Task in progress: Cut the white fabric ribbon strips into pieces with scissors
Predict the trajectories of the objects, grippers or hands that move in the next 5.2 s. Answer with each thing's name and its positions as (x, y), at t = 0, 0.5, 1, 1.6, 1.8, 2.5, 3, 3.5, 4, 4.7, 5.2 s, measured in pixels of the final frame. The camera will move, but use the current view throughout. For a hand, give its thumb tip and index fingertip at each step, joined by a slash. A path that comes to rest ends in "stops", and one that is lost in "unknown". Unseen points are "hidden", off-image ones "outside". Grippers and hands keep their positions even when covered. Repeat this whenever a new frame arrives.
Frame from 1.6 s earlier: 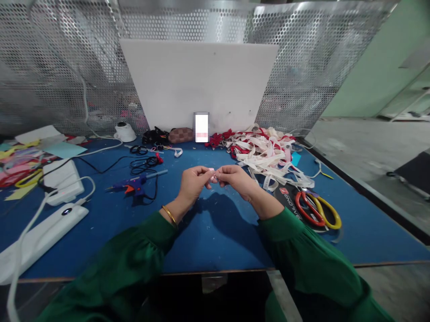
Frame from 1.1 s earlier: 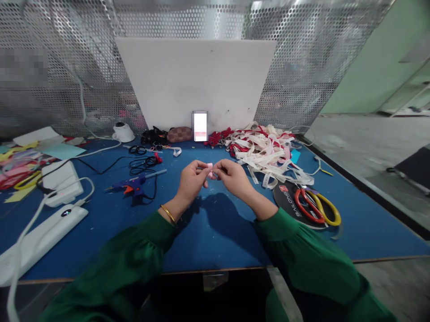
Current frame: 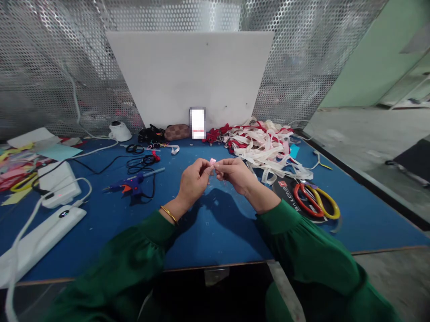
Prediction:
small pink ribbon bow: (213, 164) (214, 164) (214, 162) (211, 159) (214, 162) (212, 165) (210, 169) (209, 165) (209, 167) (207, 170) (205, 170)
left hand: (214, 167)/(212, 170) (217, 166)/(211, 169) (209, 161)/(204, 166) (203, 159)/(200, 162) (208, 164)/(205, 167) (209, 163)/(208, 168) (206, 163)/(206, 171) (205, 162)/(205, 168) (213, 166)/(210, 171) stops
right hand: (211, 166)/(215, 169) (211, 166)/(215, 169) (215, 162)/(217, 162) (219, 154)/(220, 161) (211, 158)/(216, 167) (211, 162)/(215, 170) (212, 168)/(219, 176) (212, 167)/(214, 174) (210, 169)/(211, 174) (207, 177)/(206, 179) (210, 168)/(209, 173)

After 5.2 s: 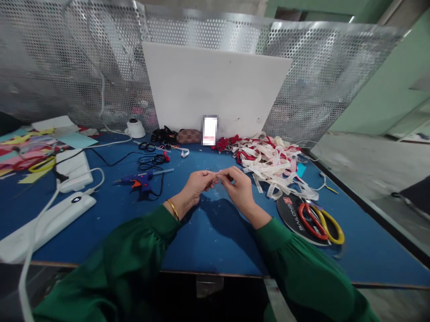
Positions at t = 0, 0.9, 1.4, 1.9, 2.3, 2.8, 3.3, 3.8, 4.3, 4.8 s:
left hand: (221, 174)/(218, 179) (217, 169)/(219, 174) (215, 172)/(221, 169) (216, 171)/(217, 167) (220, 175)/(217, 167) (219, 177)/(222, 175) (218, 171)/(221, 175) (221, 178)/(220, 180) (223, 178)/(218, 182) (218, 171)/(215, 174)
right hand: (221, 175)/(219, 179) (222, 168)/(224, 174) (219, 175)/(221, 177) (218, 179)/(219, 178) (220, 174)/(220, 177) (223, 179)/(223, 182) (215, 182)/(223, 182) (224, 179)/(225, 183) (221, 175)/(219, 177) (212, 183)/(213, 179)

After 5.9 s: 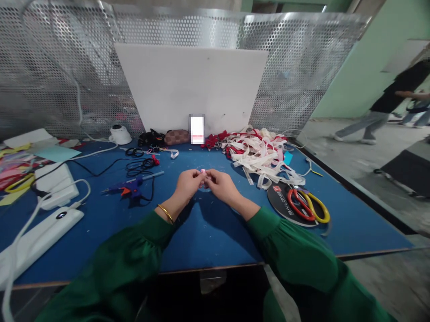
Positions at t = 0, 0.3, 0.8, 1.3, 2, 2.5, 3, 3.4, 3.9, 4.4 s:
small pink ribbon bow: (203, 175) (203, 175) (207, 169) (211, 170) (209, 170) (209, 170) (209, 169) (207, 170) (206, 172) (210, 172)
left hand: (208, 172)/(204, 182) (207, 170)/(204, 180) (203, 168)/(199, 162) (212, 170)/(208, 174) (208, 171)/(207, 174) (208, 165)/(206, 172) (207, 167)/(206, 170) (209, 168)/(207, 171) (215, 174)/(211, 175) (218, 177)/(216, 180)
right hand: (205, 178)/(202, 180) (208, 178)/(208, 184) (211, 173)/(209, 179) (212, 172)/(216, 181) (207, 174)/(210, 183) (208, 172)/(209, 181) (208, 170)/(208, 180) (209, 168)/(208, 171) (211, 169)/(209, 174) (212, 169)/(213, 174)

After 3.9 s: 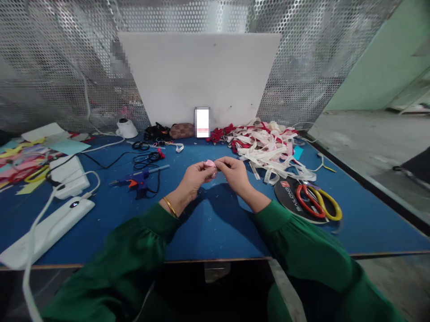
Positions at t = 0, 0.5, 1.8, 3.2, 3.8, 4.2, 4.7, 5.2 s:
small pink ribbon bow: (211, 165) (215, 165) (217, 167) (204, 168) stops
scissors with red and yellow handles: (311, 198) (311, 198) (311, 198) (376, 223) (233, 206) (231, 204) (229, 204) (227, 200)
left hand: (220, 168)/(215, 169) (223, 171)/(221, 174) (219, 163)/(216, 164) (213, 164)/(207, 164) (213, 158)/(205, 165) (214, 158)/(206, 164) (213, 157)/(203, 162) (215, 159)/(205, 165)
right hand: (216, 163)/(213, 167) (217, 163)/(217, 168) (217, 163)/(218, 171) (361, 221)/(361, 204) (223, 206)/(227, 194) (220, 207)/(224, 194) (217, 205)/(221, 196) (215, 201)/(220, 192)

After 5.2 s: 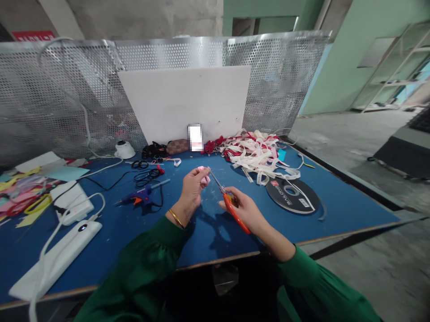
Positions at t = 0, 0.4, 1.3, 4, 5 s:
scissors with red and yellow handles: (228, 199) (228, 196) (231, 199) (298, 195) (298, 195)
right hand: (218, 204)/(221, 197) (220, 202)/(222, 191) (221, 203)/(223, 201) (216, 170)/(218, 178) (212, 171)/(213, 172)

